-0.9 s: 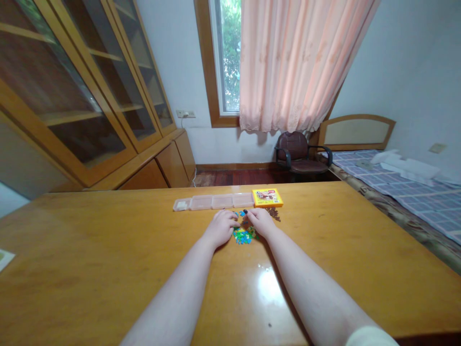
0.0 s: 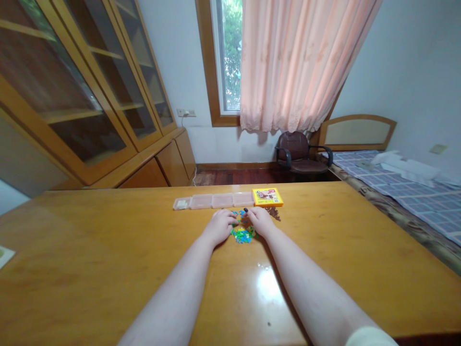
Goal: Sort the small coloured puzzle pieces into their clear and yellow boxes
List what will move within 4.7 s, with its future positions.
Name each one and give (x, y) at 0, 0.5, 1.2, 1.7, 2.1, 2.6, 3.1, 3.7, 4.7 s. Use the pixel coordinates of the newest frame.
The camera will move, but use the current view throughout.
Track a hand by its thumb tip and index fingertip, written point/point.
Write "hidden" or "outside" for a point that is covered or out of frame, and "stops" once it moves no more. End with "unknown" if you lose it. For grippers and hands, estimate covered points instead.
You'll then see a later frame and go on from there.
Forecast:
small green puzzle pieces: (240, 234) (240, 234) (233, 229) (234, 230) (235, 230) (231, 227) stops
left hand: (231, 224)/(239, 224) (231, 225)/(239, 226) (224, 219)/(229, 221) (228, 222)/(235, 223) (235, 228)/(238, 226) (230, 225)/(233, 220) (234, 228)/(235, 219) (228, 219)/(232, 215) (222, 219)/(230, 215)
right hand: (246, 211)/(243, 218) (239, 218)/(239, 224) (242, 215)/(240, 222) (237, 223)/(237, 231) (240, 219)/(242, 230) (237, 225)/(237, 232) (241, 218)/(240, 228) (234, 228)/(231, 236) (232, 229)/(229, 234)

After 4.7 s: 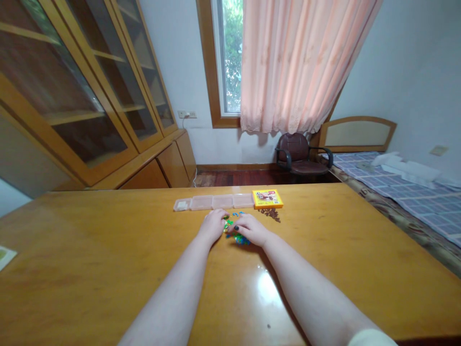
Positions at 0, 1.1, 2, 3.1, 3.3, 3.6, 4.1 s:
small green puzzle pieces: (229, 225) (241, 235) stops
left hand: (222, 220)/(230, 216) (231, 228)/(239, 226) (229, 228)/(235, 231) (231, 226)/(237, 228) (229, 225)/(234, 228) (234, 231)/(241, 234) (231, 229)/(239, 228)
right hand: (231, 230)/(229, 235) (256, 205)/(248, 214) (245, 215)/(250, 228) (244, 221)/(242, 230) (243, 219)/(242, 228) (243, 218)/(244, 228) (246, 212)/(245, 222)

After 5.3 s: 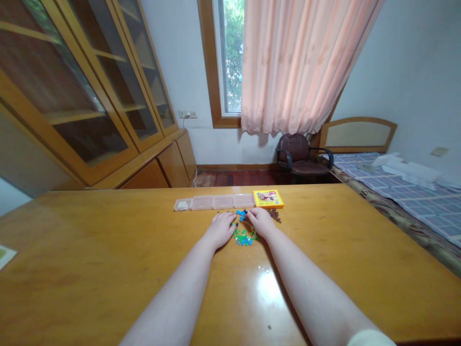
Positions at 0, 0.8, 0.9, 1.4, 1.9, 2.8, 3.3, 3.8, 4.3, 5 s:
left hand: (236, 226)/(238, 216) (238, 227)/(238, 214) (238, 227)/(239, 215) (243, 234)/(243, 217) (240, 230)/(239, 216) (236, 223)/(239, 224) (233, 229)/(239, 229) (232, 226)/(235, 231) (233, 229)/(237, 234) (230, 225)/(235, 228)
right hand: (246, 213)/(247, 221) (241, 219)/(241, 223) (242, 218)/(240, 220) (245, 214)/(247, 222) (245, 214)/(247, 223) (245, 217)/(247, 228) (247, 215)/(247, 225) (241, 223)/(241, 232) (241, 224)/(243, 235) (238, 231)/(240, 237)

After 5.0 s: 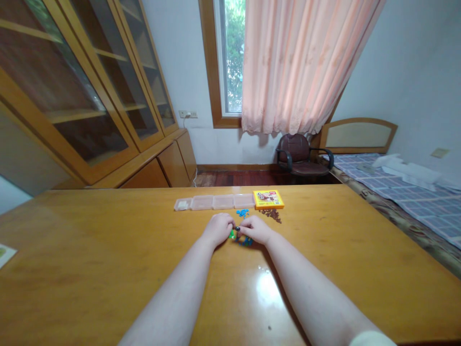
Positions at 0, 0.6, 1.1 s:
right hand: (238, 231)/(240, 237) (248, 212)/(246, 221) (237, 238)/(243, 233)

